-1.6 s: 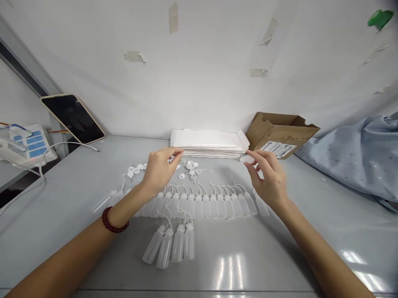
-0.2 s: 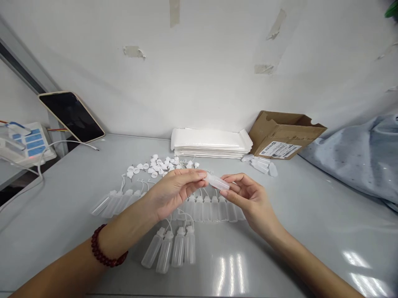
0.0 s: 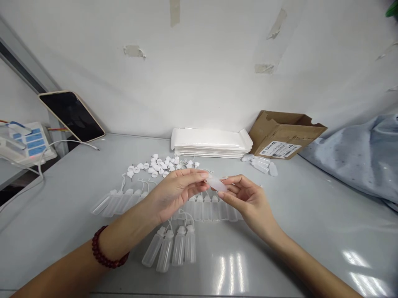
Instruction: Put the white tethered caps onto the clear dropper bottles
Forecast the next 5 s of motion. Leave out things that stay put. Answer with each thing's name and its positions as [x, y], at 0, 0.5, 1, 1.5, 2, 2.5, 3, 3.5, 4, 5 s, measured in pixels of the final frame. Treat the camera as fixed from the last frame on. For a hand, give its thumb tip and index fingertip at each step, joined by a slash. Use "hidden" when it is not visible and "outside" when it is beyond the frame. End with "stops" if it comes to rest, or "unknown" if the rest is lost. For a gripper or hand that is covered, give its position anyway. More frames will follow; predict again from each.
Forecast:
clear dropper bottle: [216, 184] [214, 188] [219, 192] [218, 202] [222, 203] [215, 218] [202, 250] [199, 250] stops
white tethered cap: [206, 176] [207, 176] [215, 178] [216, 185] [220, 189] [214, 203] [202, 231] [200, 231] stops
left hand: [207, 174]/[209, 177] [206, 173]/[209, 175] [215, 181]/[216, 177] [220, 186]/[219, 192] [218, 197]/[220, 188] [212, 224]/[219, 207] [197, 260]/[207, 237] [200, 257]/[200, 239] [198, 261]/[197, 240] [197, 201]/[196, 193]
right hand: [219, 193]/[225, 186] [218, 195]/[220, 191] [223, 191]/[218, 192] [222, 201]/[211, 194] [222, 199]/[213, 185] [213, 212]/[207, 208] [209, 215]/[207, 211] [210, 238]/[204, 241] [208, 239]/[203, 244] [227, 202]/[226, 210]

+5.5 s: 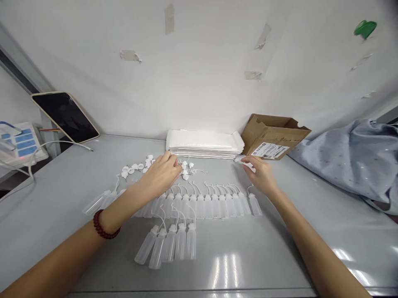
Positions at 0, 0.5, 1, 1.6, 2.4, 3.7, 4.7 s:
clear dropper bottle: [248, 164] [241, 159] [241, 160] [213, 187] [208, 195] [213, 193] [212, 198]
white tethered cap: hidden [183, 158] [173, 149] [193, 186] [200, 190] [210, 183] [213, 186]
left hand: [179, 172]/[179, 177] [182, 159]/[183, 161] [173, 148]/[177, 152] [196, 182]/[187, 193] [204, 188]/[199, 194] [202, 197]/[215, 189] [202, 198]/[216, 192]
right hand: [245, 164]/[239, 162] [245, 161]/[236, 158] [236, 163]/[234, 157] [216, 192]/[207, 181] [211, 202]/[201, 186] [213, 200]/[212, 186] [210, 203]/[210, 188]

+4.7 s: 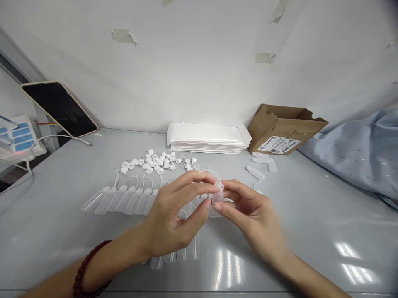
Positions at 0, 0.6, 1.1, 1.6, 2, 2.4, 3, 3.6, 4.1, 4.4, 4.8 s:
clear dropper bottle: [218, 199] [216, 207] [210, 249] [204, 246] stops
white tethered cap: [218, 185] [218, 189] [211, 230] [205, 226] stops
clear dropper bottle: [255, 172] [255, 172] [255, 172] [255, 172] [255, 172] [255, 172] [255, 172] [257, 168] [232, 178] [223, 189] [223, 190]
white tethered cap: hidden hidden hidden hidden hidden hidden hidden [193, 153] [199, 163] [215, 183] [219, 185]
left hand: [207, 198]/[223, 193] [216, 213]/[222, 194] [213, 259]/[216, 235] [207, 252]/[208, 230] [208, 251]/[206, 229] [193, 210]/[195, 206] [197, 165]/[199, 164] [195, 153]/[193, 158] [198, 161]/[200, 165] [212, 182]/[215, 186] [214, 188]/[218, 188]
right hand: [216, 204]/[216, 188] [212, 203]/[215, 192] [221, 251]/[227, 254] unknown

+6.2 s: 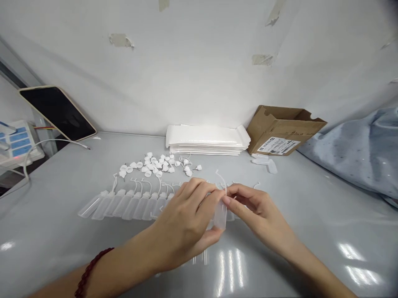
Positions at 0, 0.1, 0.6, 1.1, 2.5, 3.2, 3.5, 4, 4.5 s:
clear dropper bottle: [220, 215] [222, 220] [220, 253] [218, 254] [215, 246] stops
white tethered cap: [223, 197] [223, 201] hidden hidden [215, 230] stops
left hand: [215, 218]/[228, 199] [219, 226]/[227, 206] [219, 256]/[211, 248] [218, 260]/[209, 248] [221, 268]/[208, 238] [217, 255]/[207, 235] [201, 204]/[200, 212] [187, 165]/[190, 169] [192, 161]/[192, 167]
right hand: [224, 195]/[221, 205] [222, 199]/[224, 214] [223, 231]/[242, 251] [225, 236]/[233, 255] [224, 237]/[228, 249] [223, 237]/[226, 250] [226, 234]/[233, 249] [262, 157]/[258, 158] [265, 164]/[256, 158]

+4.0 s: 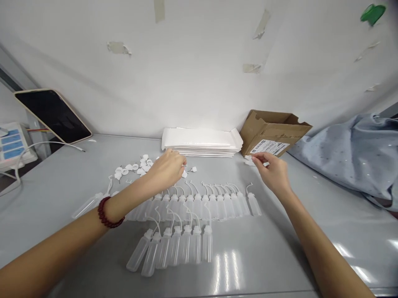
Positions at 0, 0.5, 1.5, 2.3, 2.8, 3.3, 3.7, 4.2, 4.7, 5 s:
clear dropper bottle: [251, 162] [252, 163] [216, 185] [209, 194] [210, 195] [209, 196] [209, 196] [210, 204] [206, 203] [211, 198]
white tethered cap: hidden hidden [186, 173] [195, 192] [197, 187] [198, 185] [198, 190] [200, 200] [206, 194] [212, 187]
left hand: [182, 167]/[184, 170] [187, 163]/[187, 168] [187, 171]/[187, 176] [198, 183]/[192, 198] [199, 188]/[199, 184] [195, 185]/[200, 183] [196, 191]/[201, 193] [206, 202]/[205, 198] [207, 199]/[209, 194] [203, 203]/[210, 182]
right hand: [253, 158]/[249, 160] [257, 165]/[248, 160] [220, 190]/[214, 180] [214, 201]/[209, 185] [212, 203]/[208, 188] [211, 203]/[208, 186] [210, 203]/[208, 185] [210, 210]/[200, 191] [207, 210]/[206, 186] [211, 202]/[211, 185]

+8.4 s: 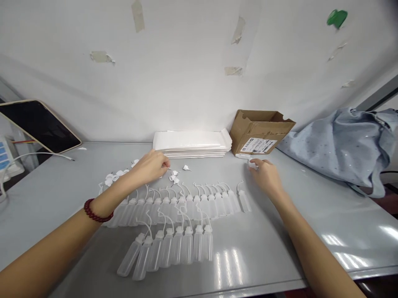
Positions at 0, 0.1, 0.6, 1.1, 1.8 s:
clear dropper bottle: [253, 165] [252, 165] [246, 160] [206, 185] [195, 195]
white tethered cap: hidden [167, 160] [159, 153] [176, 171] [180, 178]
left hand: [168, 168]/[169, 172] [168, 165]/[169, 168] [161, 154]/[160, 154] [176, 169]/[177, 171] [182, 177]/[182, 177]
right hand: [253, 167]/[250, 163] [252, 168]/[248, 162] [252, 164]/[246, 163] [208, 190]/[208, 178] [201, 206]/[192, 185]

